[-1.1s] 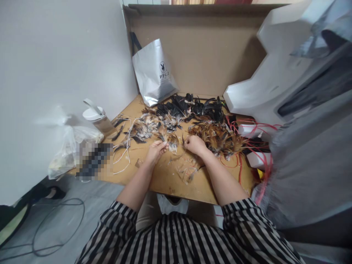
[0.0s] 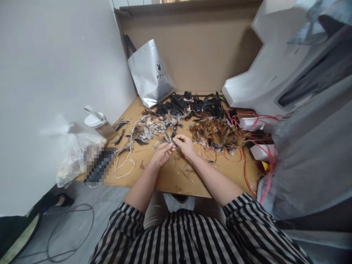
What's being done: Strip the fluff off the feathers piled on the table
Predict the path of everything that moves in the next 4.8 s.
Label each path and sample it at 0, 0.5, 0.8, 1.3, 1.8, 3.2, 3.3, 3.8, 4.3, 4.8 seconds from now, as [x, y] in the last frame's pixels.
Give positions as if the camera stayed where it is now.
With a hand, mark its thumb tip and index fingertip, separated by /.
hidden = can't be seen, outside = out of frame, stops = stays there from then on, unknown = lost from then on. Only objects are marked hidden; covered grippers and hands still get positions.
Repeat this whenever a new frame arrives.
small bunch of brown and dark feathers: [169, 137] [172, 137] [173, 137] [174, 136] [164, 132] [166, 134] [168, 134] [171, 135] [173, 135] [166, 134]
slim dark feather: [174, 133] [181, 136] [181, 137] [180, 136] hidden hidden hidden hidden hidden hidden
right hand: [174, 139]/[174, 140] [174, 142]/[174, 143] [174, 143]/[174, 146] [174, 143]/[175, 147] [183, 137]/[182, 137] [178, 140]/[180, 142] [176, 141]/[177, 143] [173, 142]/[176, 143] [174, 142]/[177, 144] [180, 137]/[181, 139]

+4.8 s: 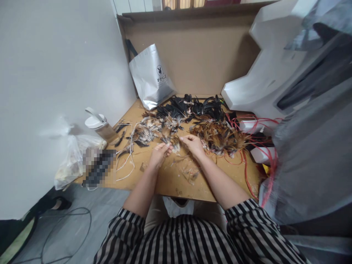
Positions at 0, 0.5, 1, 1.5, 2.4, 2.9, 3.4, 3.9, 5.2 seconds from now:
small bunch of brown and dark feathers: [166, 136] [164, 136] [165, 136] [164, 135] [164, 136] [169, 136] [169, 136] [171, 138] [174, 139]
left hand: [170, 145]/[171, 146] [169, 144]/[170, 145] [170, 145]/[171, 145] [170, 145]/[171, 145] [169, 145]/[170, 145] [172, 146]/[173, 146] [172, 147]/[172, 150] [173, 148]/[174, 149] [176, 151]/[176, 152]
right hand: [180, 139]/[181, 141] [180, 149]/[180, 151] [180, 146]/[181, 143] [181, 140]/[183, 142] [176, 150]/[178, 153] [175, 144]/[179, 145] [176, 143]/[176, 142] [174, 145]/[177, 146] [174, 147]/[180, 150]

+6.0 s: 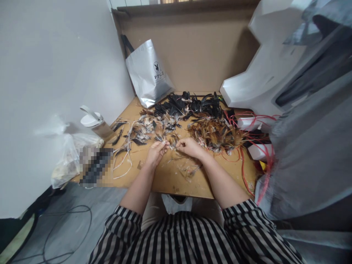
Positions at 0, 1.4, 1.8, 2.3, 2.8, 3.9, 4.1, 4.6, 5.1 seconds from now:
small bunch of brown and dark feathers: [160, 134] [165, 136] [165, 134] [167, 135] [169, 136] [164, 136] [166, 136] [167, 138] [171, 137]
left hand: [166, 143]/[167, 142] [169, 147]/[169, 146] [170, 145]/[171, 146] [170, 146]/[171, 147] [172, 147]/[172, 150] [169, 144]/[170, 145] [170, 145]/[171, 146] [170, 146]/[172, 148] [173, 148]/[174, 150]
right hand: [178, 148]/[177, 149] [174, 140]/[172, 138] [172, 141]/[172, 144] [171, 142]/[172, 144] [173, 140]/[174, 142] [179, 139]/[179, 142] [175, 140]/[175, 141] [172, 144]/[172, 144] [173, 144]/[174, 146]

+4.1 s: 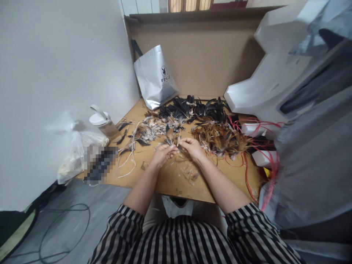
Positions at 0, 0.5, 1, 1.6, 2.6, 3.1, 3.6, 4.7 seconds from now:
right hand: [180, 142]/[179, 143] [176, 146]/[176, 146] [177, 146]/[178, 148] [176, 146]/[180, 150] [184, 150]/[183, 150] [182, 144]/[184, 145] [177, 146]/[178, 147] [212, 143]/[210, 145]

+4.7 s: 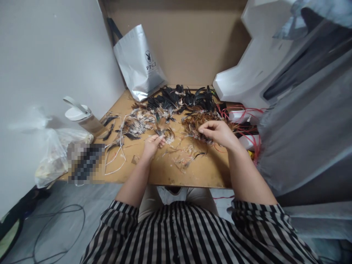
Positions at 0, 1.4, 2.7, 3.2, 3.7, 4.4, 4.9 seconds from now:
small bunch of brown and dark feathers: [159, 129] [127, 147] [151, 151] [150, 143] [145, 137] [137, 134] [137, 134]
white plastic string: hidden hidden [167, 159] [171, 157] [168, 159] [156, 160] [157, 161]
pile of golden-brown feathers: [203, 125] [203, 125] [203, 125] [203, 125] [203, 125] [199, 126] [195, 126]
left hand: [163, 137]/[165, 139] [134, 160]/[136, 161] [156, 165]/[158, 167] [156, 156]/[157, 156] [153, 149]/[152, 149] [146, 146]/[144, 145] [146, 146]/[145, 145]
right hand: [201, 131]/[200, 133] [177, 157]/[176, 160] [178, 151]/[175, 153] [188, 155]/[186, 165] [182, 165]/[181, 170] unknown

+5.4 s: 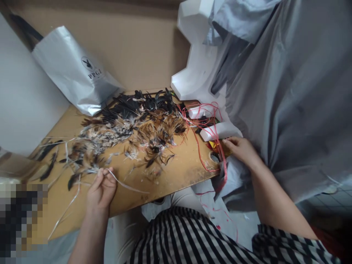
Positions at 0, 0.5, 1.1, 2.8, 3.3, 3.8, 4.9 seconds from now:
small bunch of brown and dark feathers: [89, 159] [90, 159] [90, 161] [90, 160] [91, 160] [92, 160] [81, 165]
pile of golden-brown feathers: [157, 133] [157, 133] [149, 139] [154, 138] stops
black-handled scissors: hidden hidden hidden [204, 122] [207, 121] [221, 111] [153, 128]
right hand: [224, 141]/[223, 144] [185, 132]/[189, 121] [154, 134]/[157, 126] [213, 122]/[213, 123] [211, 118]/[209, 118] [220, 104]/[221, 104] [160, 130]/[154, 126]

